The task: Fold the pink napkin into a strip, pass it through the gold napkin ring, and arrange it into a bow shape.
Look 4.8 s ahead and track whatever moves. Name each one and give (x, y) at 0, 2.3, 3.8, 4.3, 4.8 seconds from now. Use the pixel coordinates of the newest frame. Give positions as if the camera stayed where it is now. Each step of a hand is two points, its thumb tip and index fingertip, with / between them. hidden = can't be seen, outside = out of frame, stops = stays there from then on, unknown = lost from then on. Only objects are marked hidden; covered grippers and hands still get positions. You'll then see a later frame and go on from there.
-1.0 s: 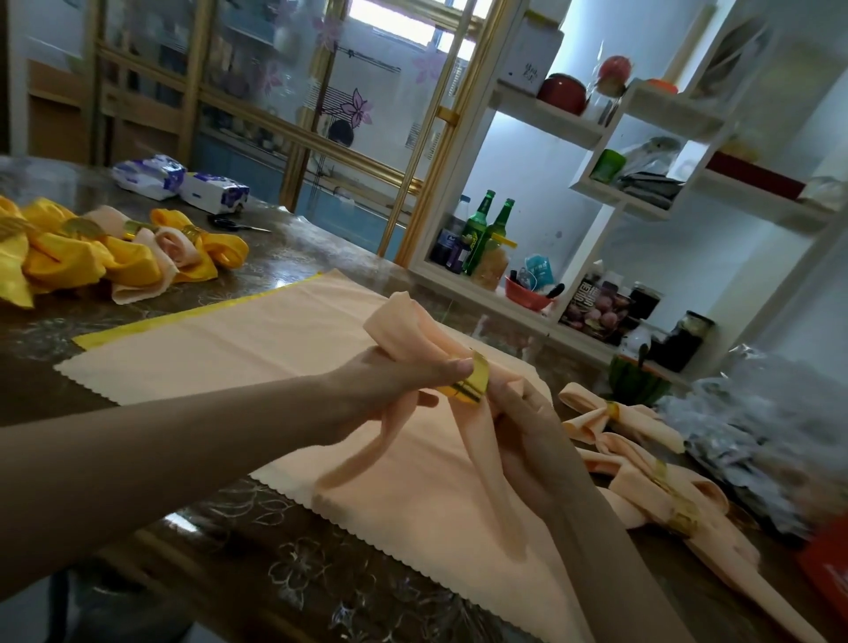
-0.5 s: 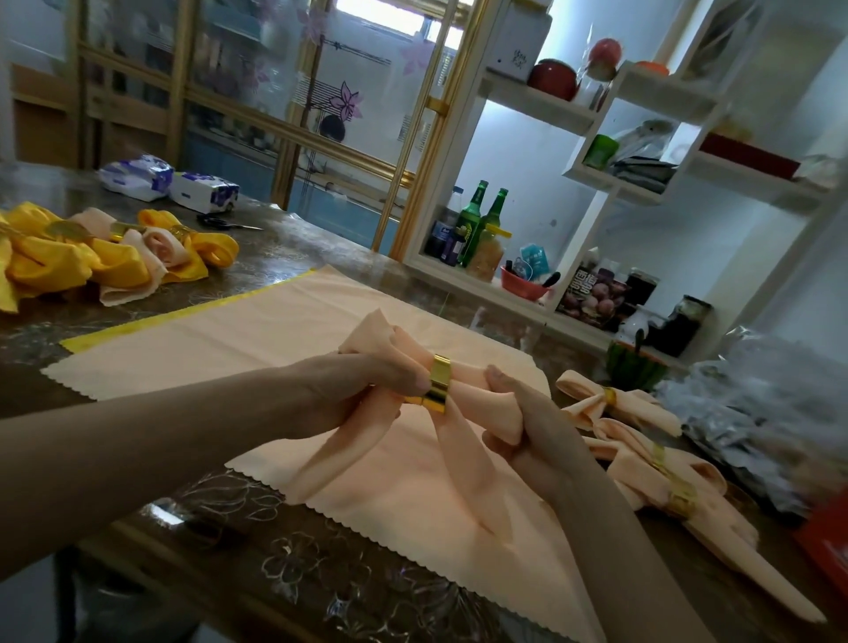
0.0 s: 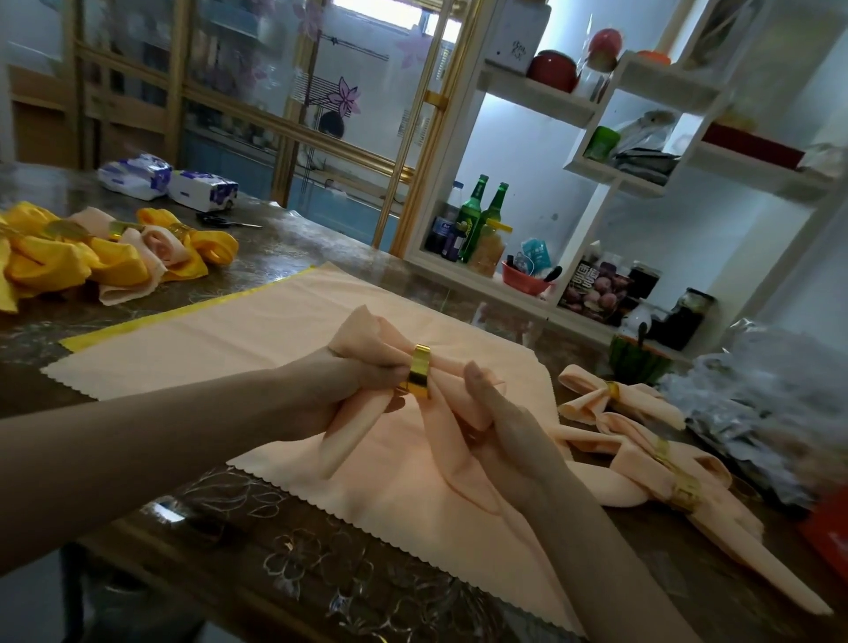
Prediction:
pink napkin bow with gold ring: (417, 371) (434, 370) (415, 334) (434, 394) (438, 358)
left hand: (416, 374)/(416, 371) (446, 351)/(432, 365) (426, 345)/(436, 341) (451, 394)/(441, 396) (433, 356)/(438, 366)
right hand: (463, 374)/(449, 388) (448, 369)/(431, 377) (384, 400)/(396, 432) (466, 385)/(464, 380) (516, 358)/(482, 327)

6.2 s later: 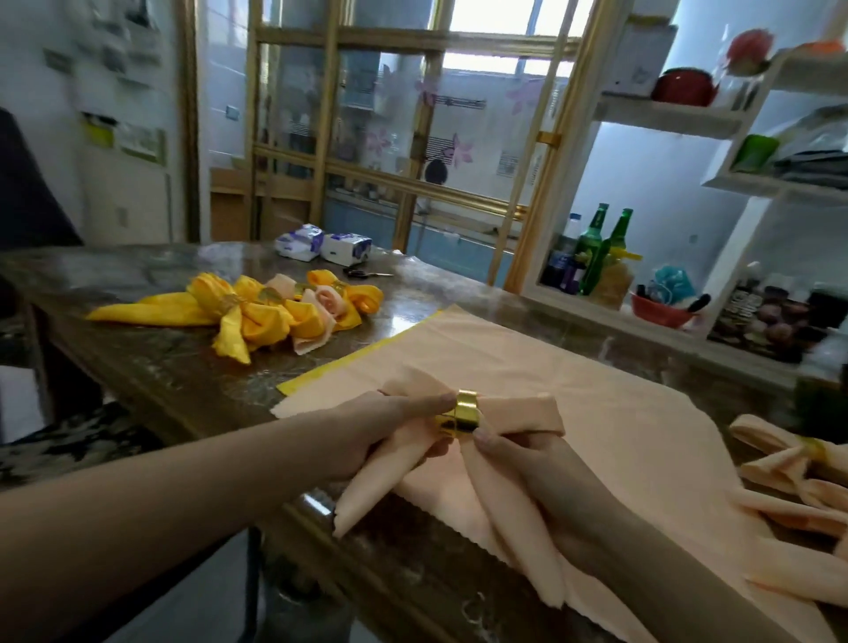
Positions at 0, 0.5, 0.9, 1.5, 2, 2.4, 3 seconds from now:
pink napkin bow with gold ring: (462, 415) (225, 326) (236, 312) (202, 303) (224, 311) stops
pink cloth napkin: (556, 418) (556, 418) (556, 418) (556, 418) (556, 418) (474, 410) (488, 458)
left hand: (457, 403)/(445, 425) (200, 311)/(185, 331) (235, 308)/(222, 314) (315, 342)/(302, 318) outside/(754, 610) (742, 563)/(699, 591) (604, 528)/(579, 569)
right hand: (462, 428)/(467, 416) (213, 332)/(223, 334) (222, 313)/(228, 327) (349, 399)/(350, 386) outside/(831, 584) (791, 613)/(757, 573) outside

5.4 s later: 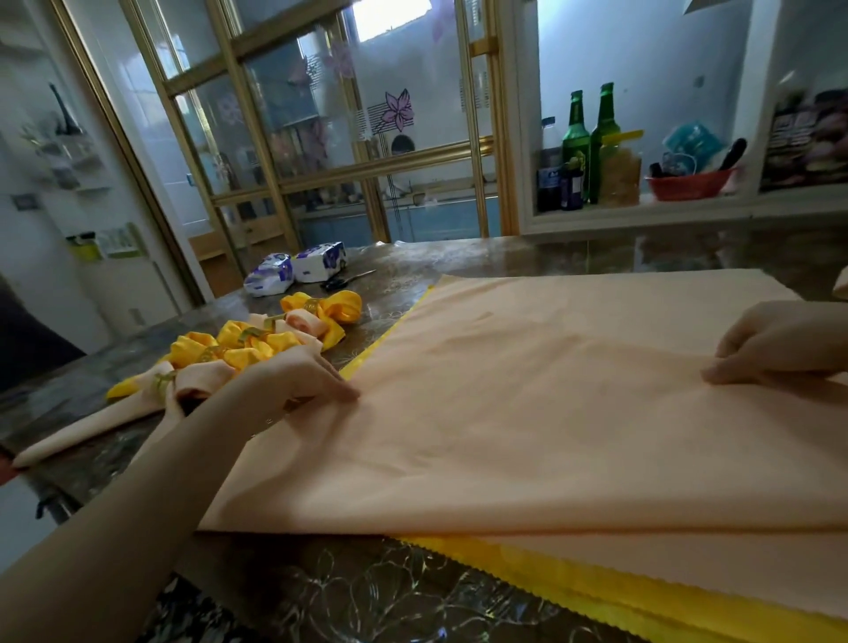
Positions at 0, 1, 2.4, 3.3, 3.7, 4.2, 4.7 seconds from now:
pink cloth napkin: hidden (531, 410) (550, 416) (507, 410) (518, 403) (507, 401) (486, 411)

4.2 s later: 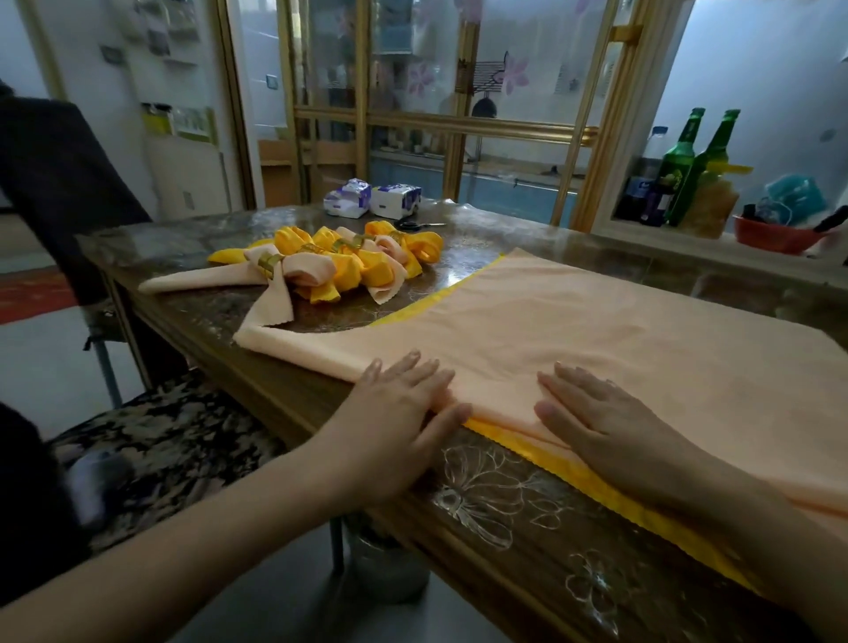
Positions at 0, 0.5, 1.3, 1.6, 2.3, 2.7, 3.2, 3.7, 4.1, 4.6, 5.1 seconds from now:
pink cloth napkin: (583, 365) (567, 365) (574, 380) (551, 388) (547, 368) (545, 375) (545, 402) (546, 408) (547, 410) (548, 410) (546, 400)
left hand: (472, 402)/(465, 354) (322, 435)/(343, 356) (543, 402)/(512, 357) (523, 307)/(511, 286) (543, 300)/(538, 295) (532, 294)/(548, 294) (561, 299)/(565, 292) (563, 294)/(556, 304) (577, 312)/(580, 303) (571, 309)/(574, 306) (566, 319)/(569, 319)
right hand: (539, 402)/(527, 359) (536, 410)/(528, 361) (544, 393)/(532, 367) (632, 321)/(621, 309) (589, 302)/(597, 305) (604, 312)/(598, 303) (591, 314)/(588, 316) (587, 321)/(585, 323) (580, 326)/(582, 323) (560, 315)/(579, 320) (579, 333)/(575, 336)

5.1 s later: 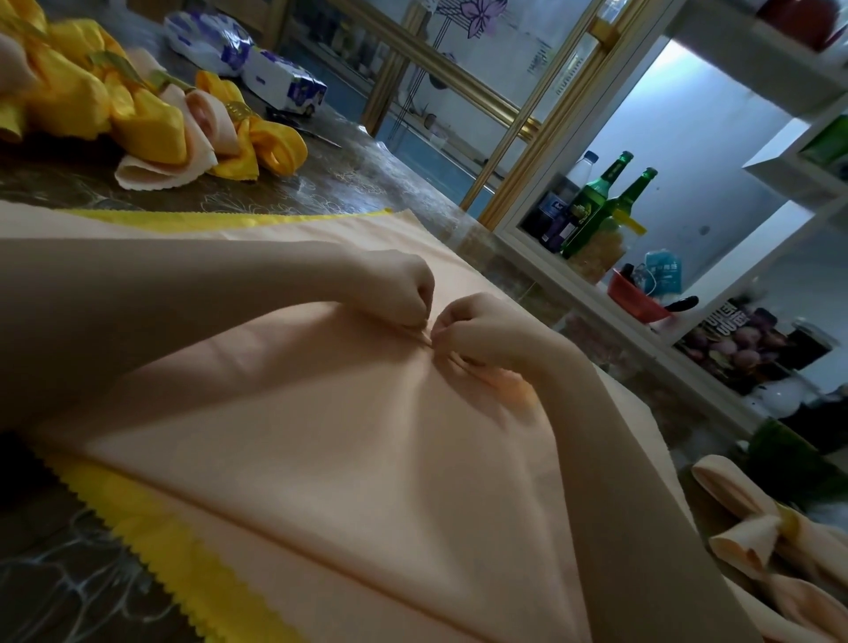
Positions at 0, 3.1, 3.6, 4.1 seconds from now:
pink cloth napkin: (358, 418) (364, 428) (364, 436) (368, 428)
right hand: (433, 342)/(426, 345) (432, 388)/(432, 370) (449, 400)/(443, 389) (440, 378)/(430, 381)

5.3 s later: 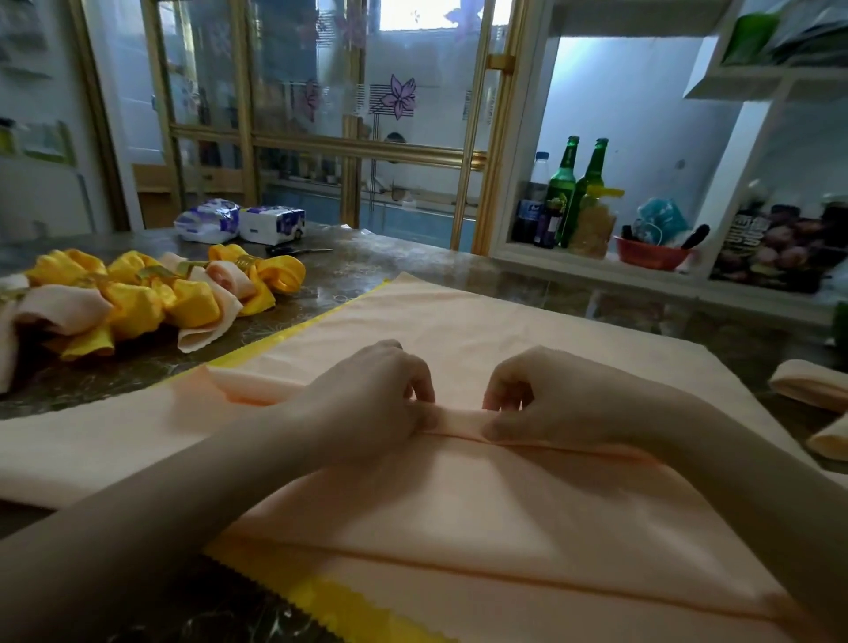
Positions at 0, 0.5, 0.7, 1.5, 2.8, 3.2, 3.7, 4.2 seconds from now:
pink cloth napkin: (437, 477) (448, 483) (449, 489) (445, 505) (461, 508) (484, 546) (469, 562) (495, 557)
left hand: (441, 404)/(442, 399) (428, 411)/(429, 424) (433, 422)/(443, 410) (439, 442)/(439, 439) (445, 463)/(447, 440) (443, 514)/(459, 492) (500, 480)/(459, 469) (568, 546)/(530, 473)
right hand: (474, 425)/(472, 416) (500, 432)/(488, 439) (484, 449)/(480, 438) (489, 478)/(493, 481) (484, 456)/(480, 455) (513, 548)/(510, 511) outside/(500, 528) (612, 510)/(597, 499)

